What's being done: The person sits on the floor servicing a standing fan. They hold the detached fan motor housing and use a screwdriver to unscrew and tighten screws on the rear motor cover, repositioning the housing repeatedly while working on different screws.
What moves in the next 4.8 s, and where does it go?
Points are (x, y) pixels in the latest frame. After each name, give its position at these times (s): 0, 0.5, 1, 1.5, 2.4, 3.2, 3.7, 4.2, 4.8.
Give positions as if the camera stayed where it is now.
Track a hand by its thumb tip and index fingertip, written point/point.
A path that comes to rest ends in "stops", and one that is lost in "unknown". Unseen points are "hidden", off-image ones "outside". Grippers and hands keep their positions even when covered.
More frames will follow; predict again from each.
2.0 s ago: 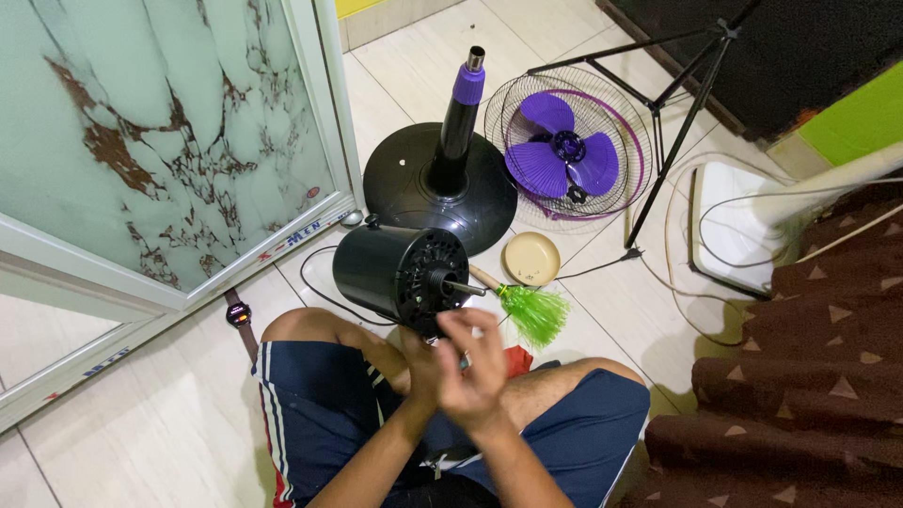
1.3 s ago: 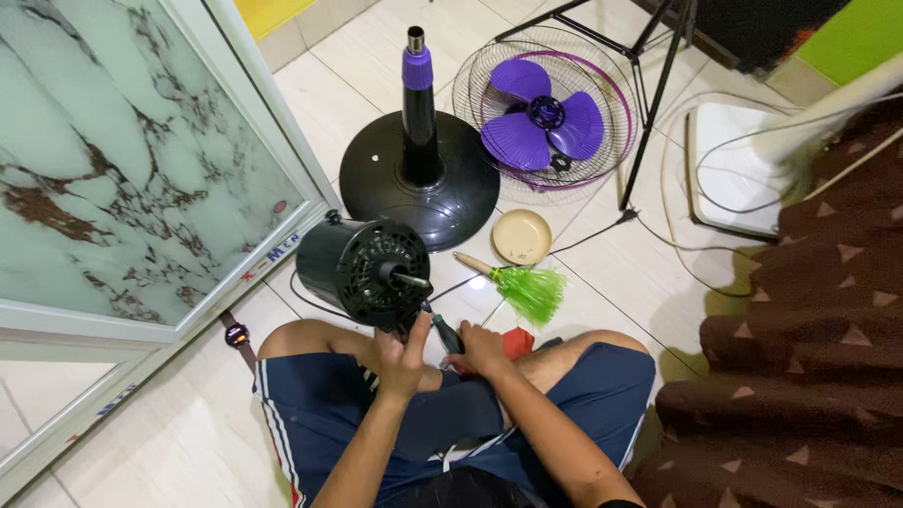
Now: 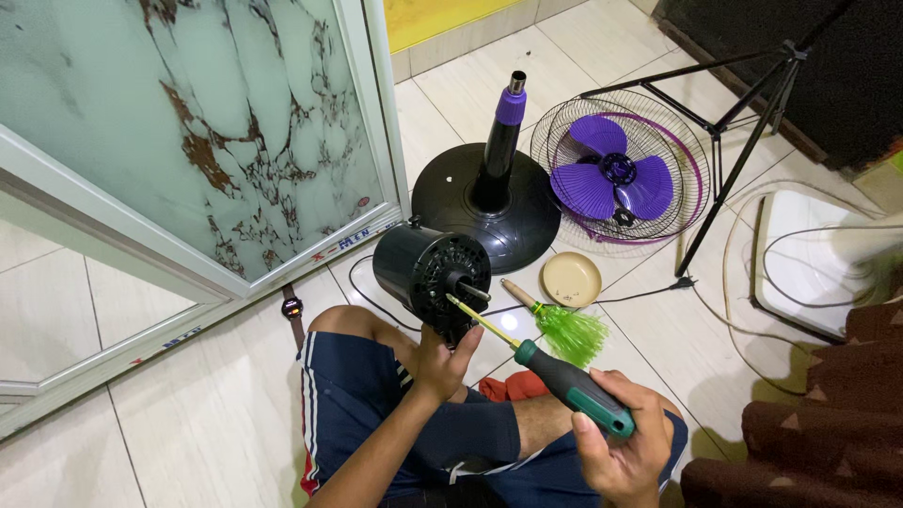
green and black screwdriver: (543, 367) (533, 364) (539, 354) (537, 354) (504, 346) (499, 351) (502, 349) (503, 351) (509, 350)
right hand: (578, 408)/(604, 375) (567, 407)/(589, 371) (582, 389)/(598, 358) (580, 389)/(592, 358) (529, 389)/(548, 361) (504, 389)/(524, 359) (510, 386)/(529, 358) (517, 385)/(534, 361) (528, 382)/(545, 353)

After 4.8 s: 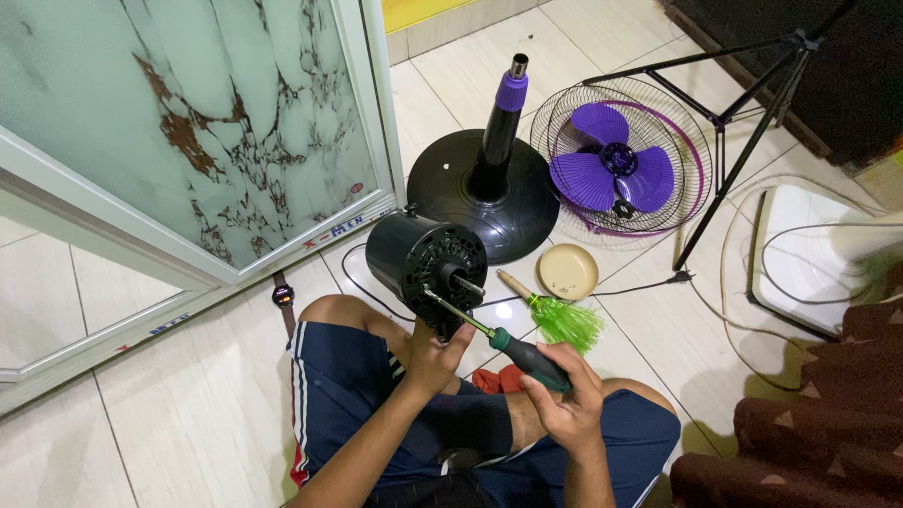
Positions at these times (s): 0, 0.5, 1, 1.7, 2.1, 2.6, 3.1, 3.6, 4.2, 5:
black fan motor housing: (426, 262) (425, 261) (425, 262) (427, 273) (424, 278) (414, 289) (440, 280) (442, 277) (434, 272) (443, 270)
green and black screwdriver: (504, 343) (503, 341) (506, 351) (517, 373) (514, 376) (520, 390) (518, 393) (519, 385) (501, 367) (506, 361)
left hand: (472, 328)/(470, 318) (471, 326)/(467, 311) (470, 330)/(466, 315) (473, 343)/(469, 324) (410, 353)/(441, 317) (422, 356)/(442, 335) (432, 341)/(447, 357) (431, 331)/(450, 335) (436, 325)/(448, 319) (438, 325)/(448, 320)
right hand: (522, 376)/(540, 347) (532, 371)/(535, 343) (527, 388)/(546, 358) (532, 410)/(558, 372) (536, 407)/(556, 372) (543, 421)/(567, 386) (536, 424)/(562, 389) (544, 424)/(566, 383) (518, 414)/(544, 375) (519, 408)/(546, 371)

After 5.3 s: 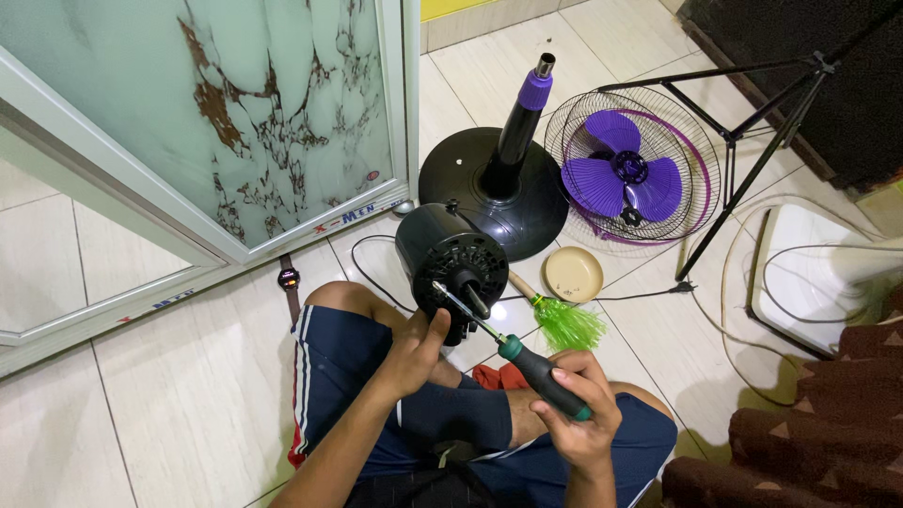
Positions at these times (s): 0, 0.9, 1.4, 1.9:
green and black screwdriver: (515, 353) (502, 337) (504, 337) (518, 342)
right hand: (524, 404)/(555, 370) (507, 379)/(530, 361) (509, 378)/(530, 362) (524, 387)/(556, 362)

